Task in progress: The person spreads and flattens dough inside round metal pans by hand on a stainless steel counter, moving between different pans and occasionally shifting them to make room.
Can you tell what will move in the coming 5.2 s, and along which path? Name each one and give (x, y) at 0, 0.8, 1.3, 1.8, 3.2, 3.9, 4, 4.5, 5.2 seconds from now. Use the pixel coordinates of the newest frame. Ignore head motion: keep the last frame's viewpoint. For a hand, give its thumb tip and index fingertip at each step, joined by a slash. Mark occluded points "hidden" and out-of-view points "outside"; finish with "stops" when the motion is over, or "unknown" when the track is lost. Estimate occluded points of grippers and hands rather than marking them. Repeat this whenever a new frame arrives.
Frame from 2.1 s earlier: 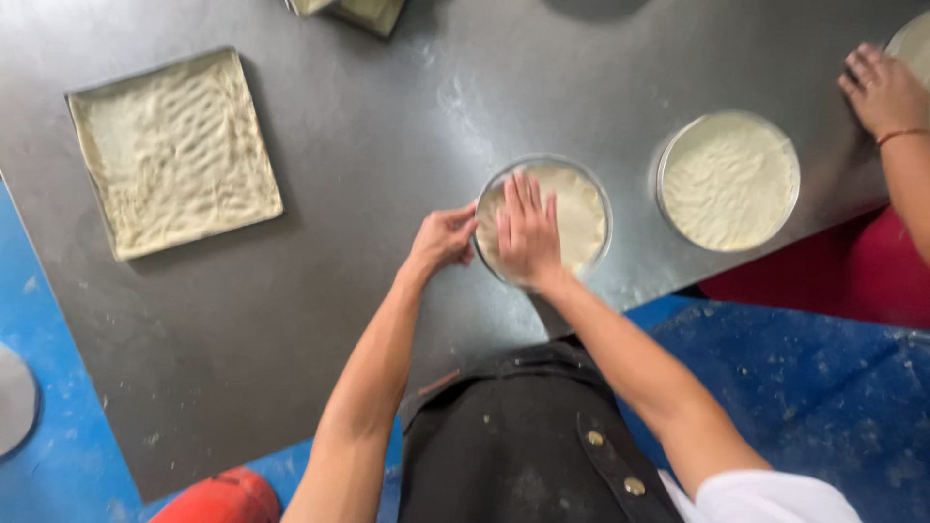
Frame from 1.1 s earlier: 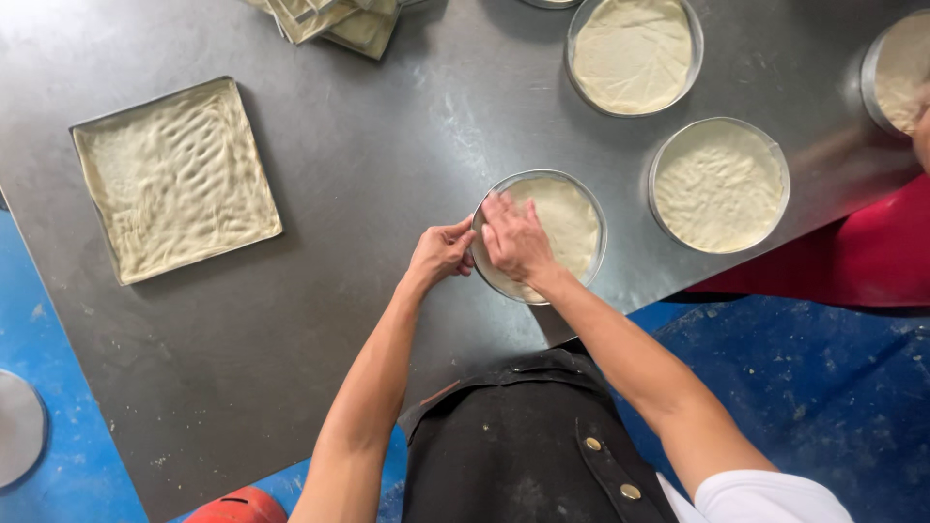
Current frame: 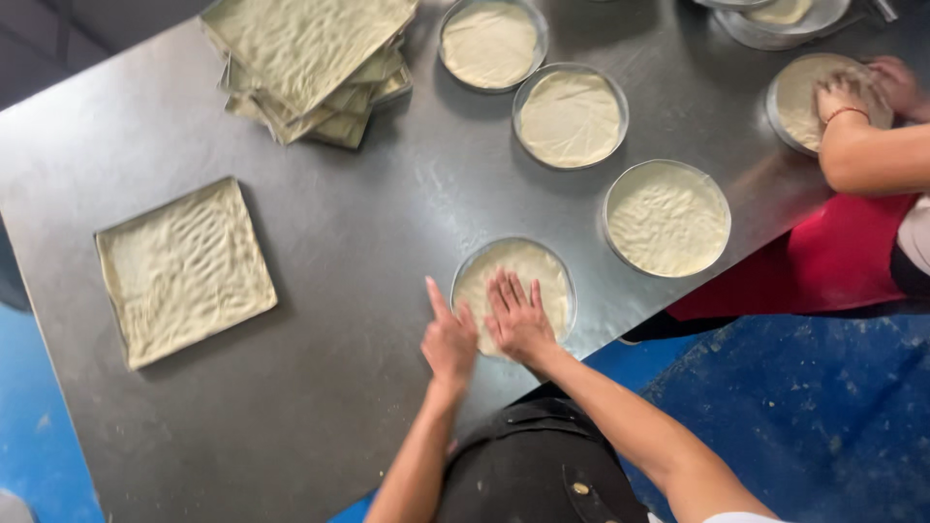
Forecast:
round metal pan with flattened dough: (513, 298) (512, 294) (524, 288) (536, 292) (536, 270) (536, 301) (536, 301) (537, 285) (537, 273)
left hand: (469, 299)/(429, 272) (453, 290)/(456, 273) (464, 291)/(470, 276) (487, 290)/(475, 271) (476, 271)/(480, 258) (480, 280)/(484, 266) (480, 284)/(484, 268) (480, 285)/(482, 263) (477, 279)/(473, 255)
right hand: (482, 306)/(488, 268) (465, 306)/(469, 270) (469, 309)/(472, 274) (498, 281)/(505, 248) (485, 269)/(486, 248) (483, 302)/(488, 274) (483, 296)/(491, 269) (498, 315)/(500, 279) (491, 307)/(489, 275)

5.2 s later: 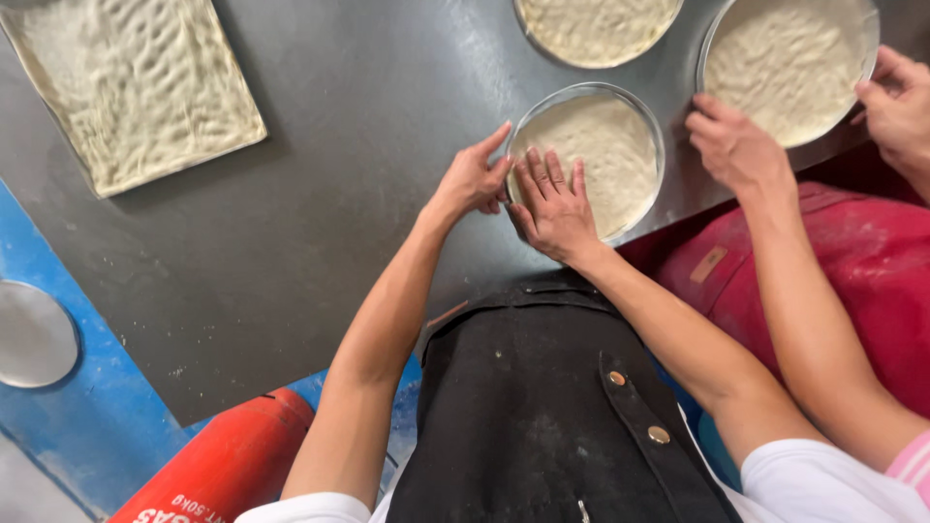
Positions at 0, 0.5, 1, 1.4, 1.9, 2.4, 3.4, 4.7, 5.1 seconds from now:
round metal pan with flattened dough: (584, 164) (586, 170) (572, 163) (538, 176) (547, 196) (536, 205) (530, 202) (538, 191) (552, 195)
left hand: (509, 161)/(507, 126) (511, 158)/(521, 130) (497, 170)/(497, 127) (465, 186)/(468, 145) (474, 189)/(480, 151) (469, 188)/(473, 153) (459, 189)/(466, 172) (466, 182)/(475, 154) (479, 182)/(487, 157)
right hand: (518, 198)/(523, 156) (513, 180)/(521, 139) (509, 197)/(515, 152) (510, 202)/(524, 158) (501, 180)/(513, 140) (496, 206)/(506, 160) (469, 213)/(471, 175) (478, 227)/(476, 182) (489, 198)/(495, 158)

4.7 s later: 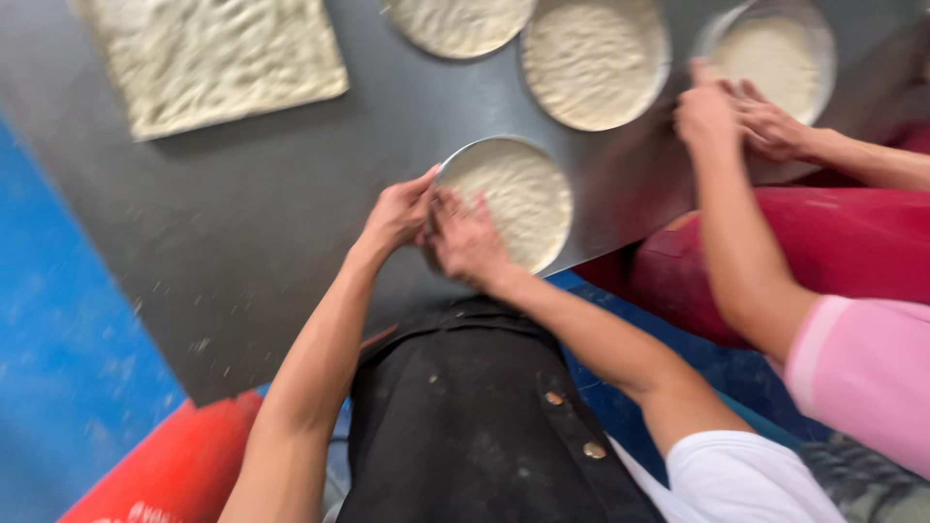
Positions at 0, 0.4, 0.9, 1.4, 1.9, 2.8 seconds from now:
left hand: (432, 192)/(442, 167) (445, 194)/(453, 172) (445, 198)/(447, 172) (443, 206)/(432, 165) (429, 202)/(427, 168) (421, 201)/(420, 166)
right hand: (436, 238)/(438, 195) (450, 211)/(458, 175) (465, 180)/(476, 150) (473, 213)/(478, 174) (465, 226)/(465, 187) (500, 183)/(517, 154)

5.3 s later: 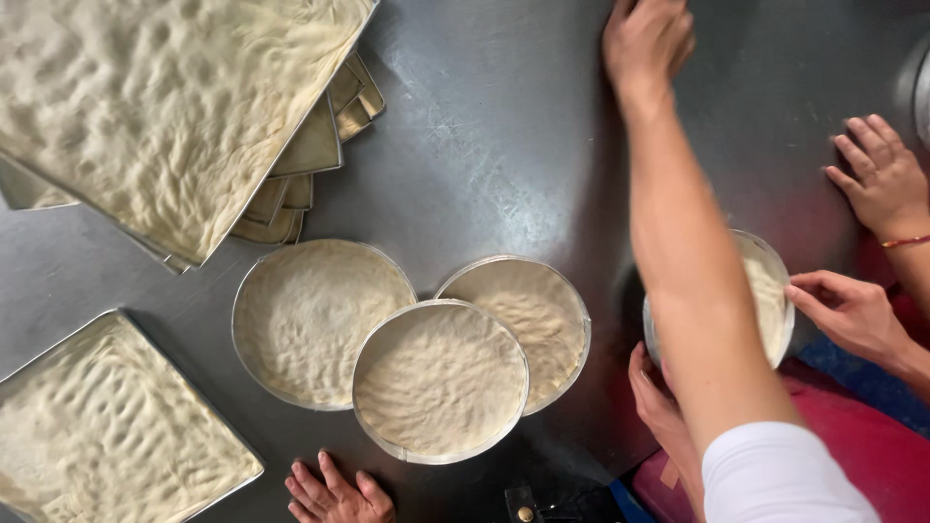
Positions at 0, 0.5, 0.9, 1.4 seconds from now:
stack of round metal pans with a dough lump: hidden (515, 95) (498, 97) (455, 181)
left hand: (360, 468)/(320, 452) (371, 453)/(331, 437) (336, 462)/(296, 440) (338, 221)/(331, 202)

